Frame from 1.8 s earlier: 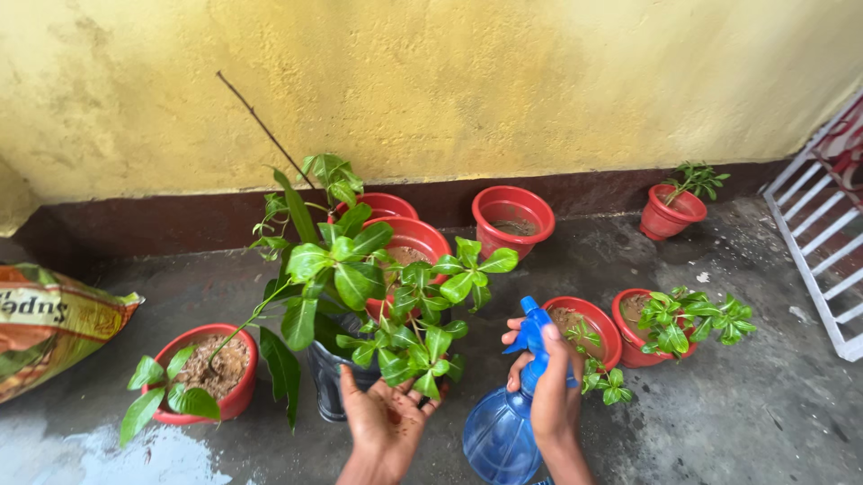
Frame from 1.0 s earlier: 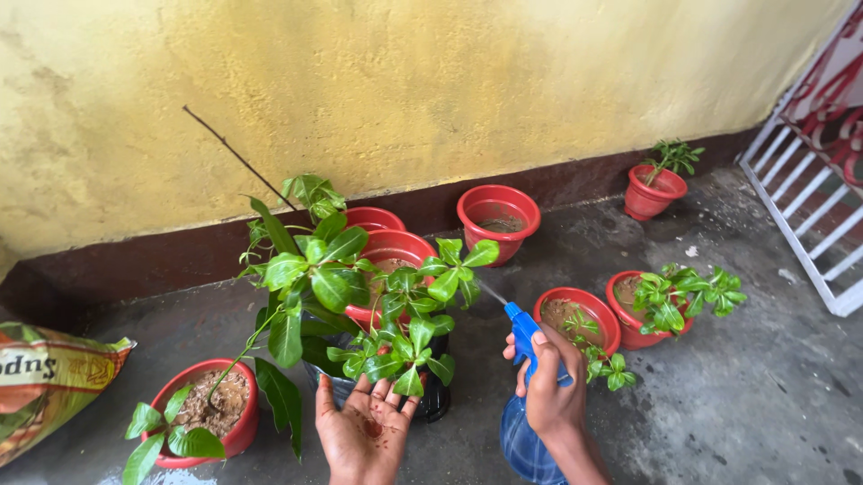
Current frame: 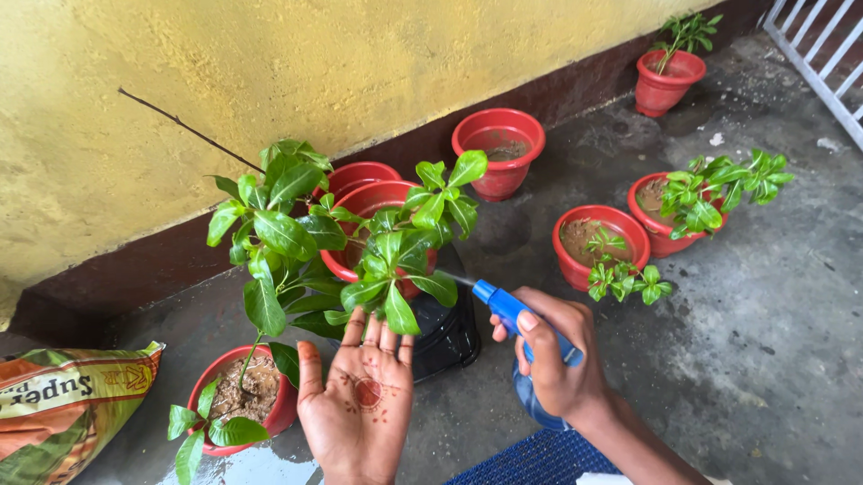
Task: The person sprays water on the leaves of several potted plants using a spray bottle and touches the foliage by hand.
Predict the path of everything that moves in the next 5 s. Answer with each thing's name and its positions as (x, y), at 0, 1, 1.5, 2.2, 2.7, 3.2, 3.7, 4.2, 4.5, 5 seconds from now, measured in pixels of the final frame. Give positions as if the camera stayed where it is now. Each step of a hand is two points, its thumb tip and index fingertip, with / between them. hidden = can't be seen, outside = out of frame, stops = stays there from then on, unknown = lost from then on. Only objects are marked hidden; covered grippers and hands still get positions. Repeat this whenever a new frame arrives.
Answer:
blue spray bottle: (537, 354) (519, 360) (529, 345) (532, 332) (534, 327) (539, 323) (536, 332) (534, 341) (524, 352) (513, 369)
left hand: (297, 338)/(369, 289) (257, 349)/(350, 295) (257, 353)/(349, 301) (264, 356)/(351, 304) (259, 355)/(353, 300) (236, 360)/(333, 297) (240, 360)/(335, 299) (227, 363)/(327, 298) stops
right hand: (523, 313)/(500, 326) (508, 327)/(483, 326) (530, 294)/(496, 305) (559, 273)/(517, 285) (565, 266)/(524, 276) (566, 264)/(527, 276) (536, 267)/(507, 289) (527, 276)/(500, 298) (498, 293)/(480, 308) (472, 317)/(468, 337)

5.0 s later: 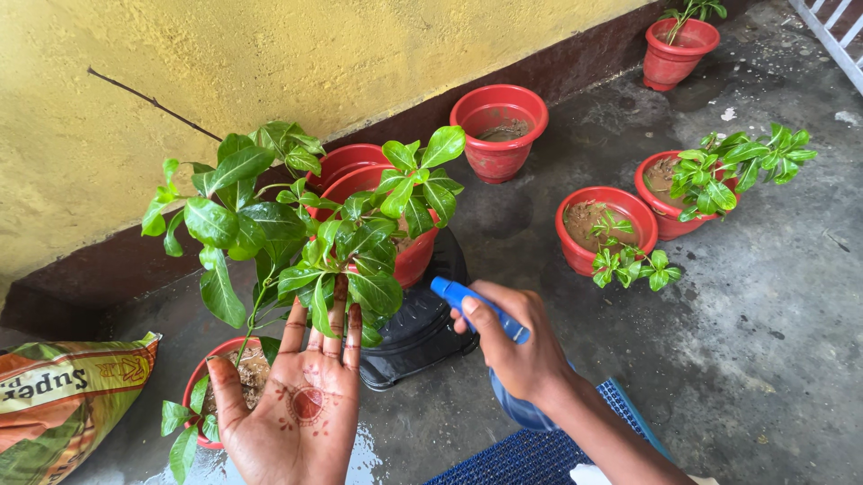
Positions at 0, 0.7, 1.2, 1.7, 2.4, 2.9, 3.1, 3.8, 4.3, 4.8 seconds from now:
blue spray bottle: (510, 354) (528, 352) (524, 333) (470, 365) (468, 377) (437, 413) (428, 428) (445, 402) (450, 392) (447, 399)
left hand: (206, 352)/(312, 288) (203, 350)/(313, 285) (322, 335)/(371, 313) (399, 344)/(431, 338) (395, 361)/(374, 342) (352, 341)/(368, 334) (334, 340)/(345, 320) (325, 340)/(338, 327) (343, 336)/(346, 323) (293, 343)/(277, 333)
right hand: (466, 300)/(462, 321) (452, 313)/(474, 333) (543, 268)/(497, 282) (461, 302)/(452, 263) (418, 362)/(422, 341) (391, 413)/(405, 400) (386, 436)/(395, 386) (408, 399)/(432, 387) (410, 389)/(437, 382) (404, 399)/(420, 381)

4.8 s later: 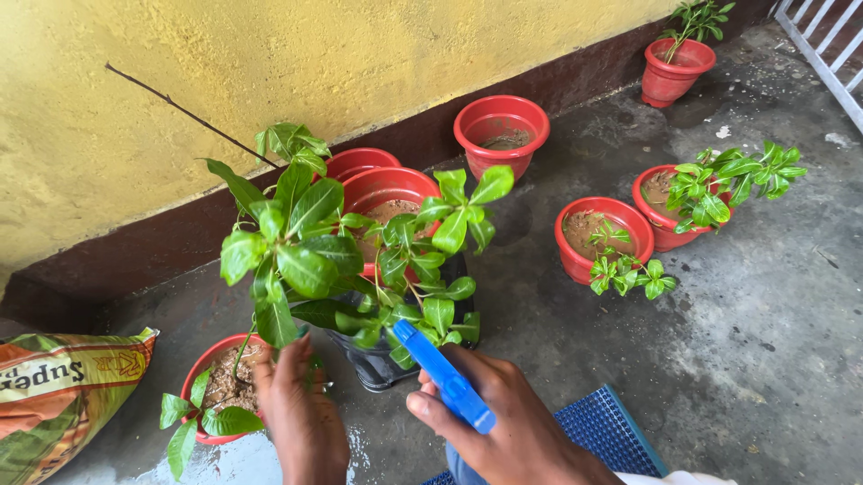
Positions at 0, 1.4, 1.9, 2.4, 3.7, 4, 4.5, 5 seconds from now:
blue spray bottle: (458, 401) (473, 402) (489, 390) (494, 389) (519, 360) (531, 350) (548, 288) (523, 257)
left hand: (298, 342)/(281, 331) (347, 333)/(338, 311) (355, 333)/(351, 312) (369, 338)/(364, 312) (369, 337)/(365, 313) (364, 336)/(360, 308) (345, 328)/(336, 301) (344, 329)/(337, 305)
right hand: (415, 401)/(431, 383) (422, 380)/(435, 388) (451, 359)/(452, 367) (457, 354)/(455, 365) (499, 305)/(487, 319) (509, 294)/(500, 305) (516, 231)/(514, 238) (502, 206)/(499, 214)

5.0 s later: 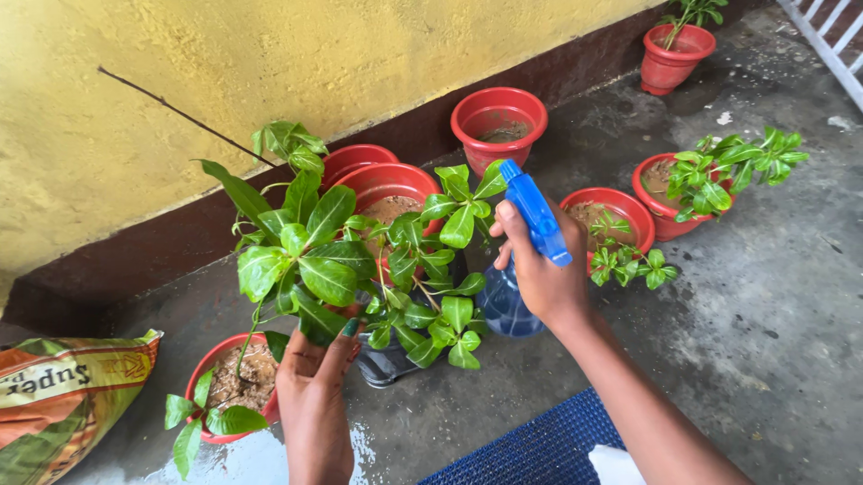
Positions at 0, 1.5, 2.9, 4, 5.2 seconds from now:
blue spray bottle: (523, 256) (553, 289) (559, 282) (540, 302) (516, 299)
left hand: (346, 330)/(339, 307) (315, 334)/(346, 314) stops
right hand: (502, 206)/(499, 214) (509, 228)/(514, 253) (540, 207)/(518, 236) (500, 252)/(501, 276) (477, 256)/(475, 272)

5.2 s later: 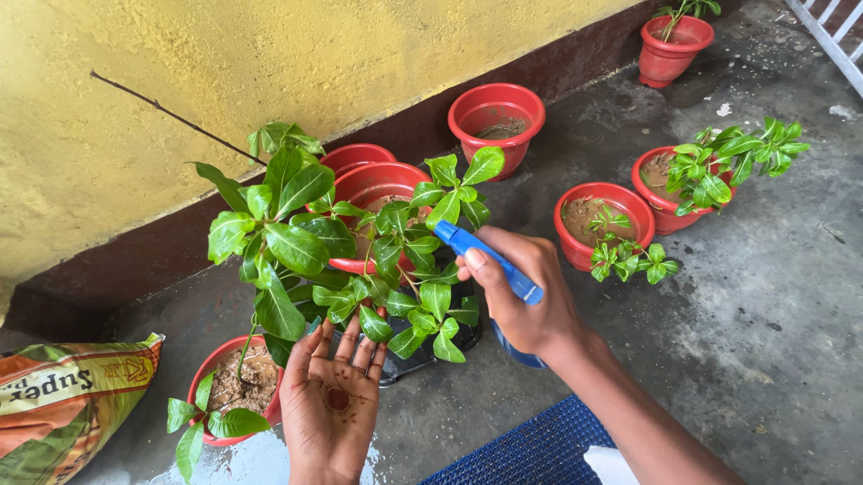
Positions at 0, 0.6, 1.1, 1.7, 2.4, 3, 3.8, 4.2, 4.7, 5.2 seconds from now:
blue spray bottle: (510, 294) (515, 299) (516, 299) (515, 299) (486, 308) (410, 371) (329, 409) (349, 404) (365, 400) (381, 411)
left hand: (312, 333)/(335, 315) (312, 331)/(334, 316) (312, 331)/(334, 316) (313, 331)/(334, 312) (486, 380)/(381, 277) (466, 385)/(420, 311) (368, 409)/(351, 338) (378, 396)/(350, 312) (380, 365)/(389, 364) (402, 371)/(408, 385)
right hand: (468, 251)/(468, 267) (467, 253)/(469, 271) (476, 260)/(470, 275) (480, 259)/(469, 277) (450, 255)/(451, 249) (348, 375)/(409, 286) (442, 257)/(395, 297) (484, 219)/(407, 249) (493, 217)/(419, 235) (500, 215)/(422, 230)

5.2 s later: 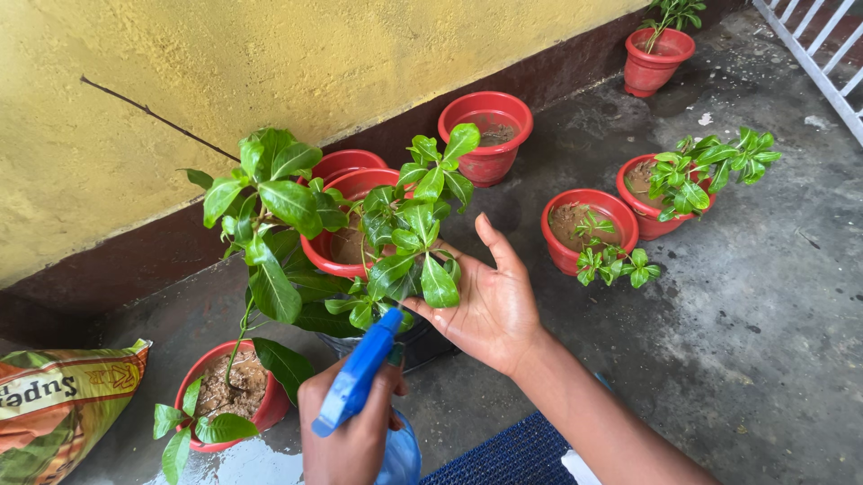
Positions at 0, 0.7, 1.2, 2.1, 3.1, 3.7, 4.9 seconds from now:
blue spray bottle: (371, 408) (373, 398) (366, 398) (368, 398) (372, 400) (379, 398) (377, 390)
left hand: (391, 368)/(397, 383) (386, 347)/(394, 344) (374, 347)/(386, 347) (379, 350)/(388, 343) (384, 356)/(394, 362) (393, 347)/(403, 353) (386, 343)/(389, 337)
right hand: (485, 215)/(411, 231) (487, 217)/(410, 235) (484, 217)/(411, 238) (478, 221)/(405, 242) (475, 223)/(410, 240) (509, 184)/(448, 178) (496, 198)/(429, 199)

